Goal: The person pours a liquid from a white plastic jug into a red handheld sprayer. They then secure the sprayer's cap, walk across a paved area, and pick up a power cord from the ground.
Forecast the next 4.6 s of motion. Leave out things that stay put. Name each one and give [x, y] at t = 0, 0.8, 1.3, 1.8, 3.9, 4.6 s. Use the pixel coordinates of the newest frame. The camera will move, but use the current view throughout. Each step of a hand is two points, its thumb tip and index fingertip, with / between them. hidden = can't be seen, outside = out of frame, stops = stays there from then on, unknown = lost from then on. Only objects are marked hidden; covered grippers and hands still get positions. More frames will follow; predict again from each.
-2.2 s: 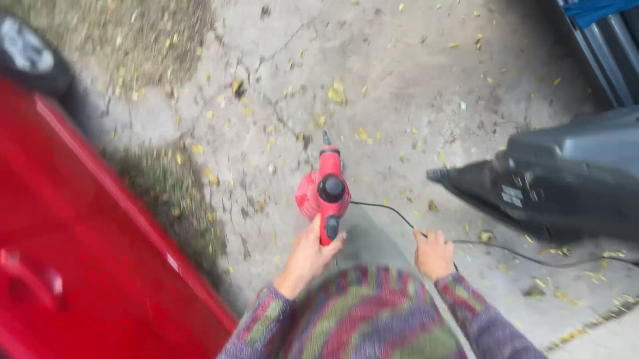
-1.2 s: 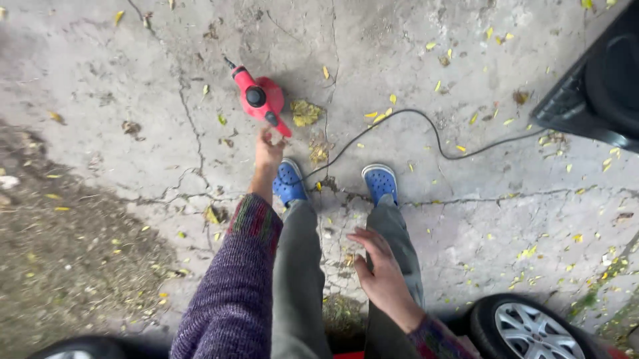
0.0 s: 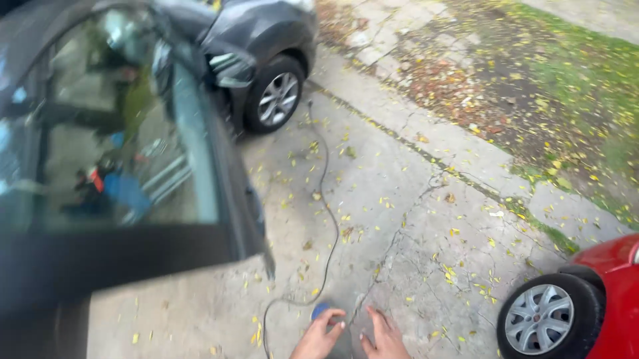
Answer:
left hand: [343, 322]/[342, 310] [363, 98]/[364, 96] [365, 40]/[365, 40] outside outside [229, 13]/[229, 16]

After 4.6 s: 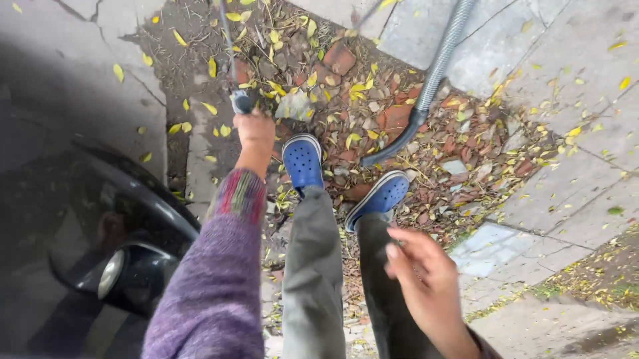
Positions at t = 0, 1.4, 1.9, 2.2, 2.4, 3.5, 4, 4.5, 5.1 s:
gray extension cord with white socket: [241, 102] outside hidden hidden hidden hidden hidden outside hidden
left hand: [268, 130]/[267, 124] outside unknown

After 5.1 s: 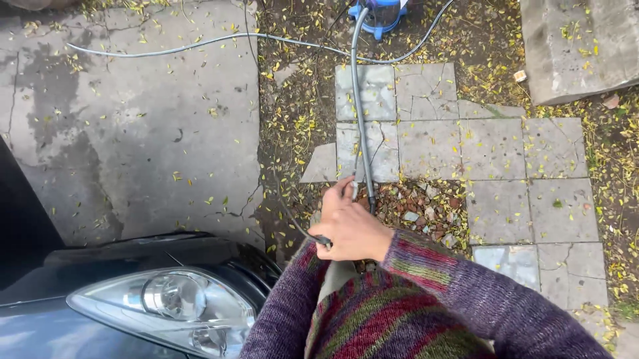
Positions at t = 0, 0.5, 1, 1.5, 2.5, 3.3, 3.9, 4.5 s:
gray extension cord with white socket: [353, 189] [356, 190] [554, 23] [558, 123] [591, 129] outside outside outside
left hand: [348, 186]/[350, 177] [350, 186]/[351, 179] [528, 28]/[541, 4] [554, 126]/[560, 116] [580, 149]/[590, 129] outside outside outside
right hand: [321, 242]/[318, 235] [268, 268]/[254, 234] [503, 135]/[507, 131] [594, 120]/[598, 126] [582, 208]/[584, 198] outside outside outside

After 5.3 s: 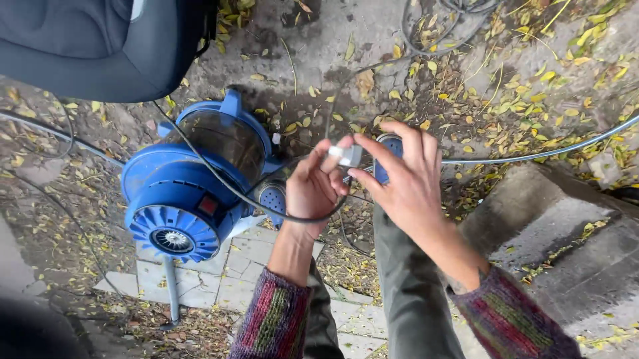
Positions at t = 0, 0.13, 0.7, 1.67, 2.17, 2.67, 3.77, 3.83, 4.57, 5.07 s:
gray extension cord with white socket: [345, 156] [348, 169] [368, 206] hidden hidden hidden outside outside outside outside
left hand: [310, 150]/[328, 140] [322, 174]/[338, 171] [343, 227]/[357, 212] unknown
right hand: [354, 176]/[360, 149] [349, 185]/[353, 165] [379, 213]/[380, 197] unknown

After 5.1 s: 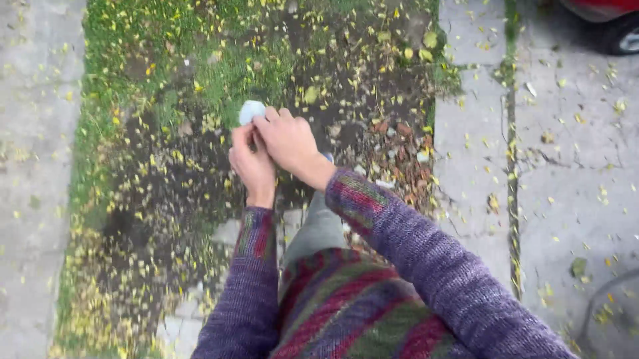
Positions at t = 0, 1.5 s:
gray extension cord with white socket: [252, 113] outside
left hand: [257, 129]/[255, 128] outside
right hand: [261, 135]/[263, 125] outside

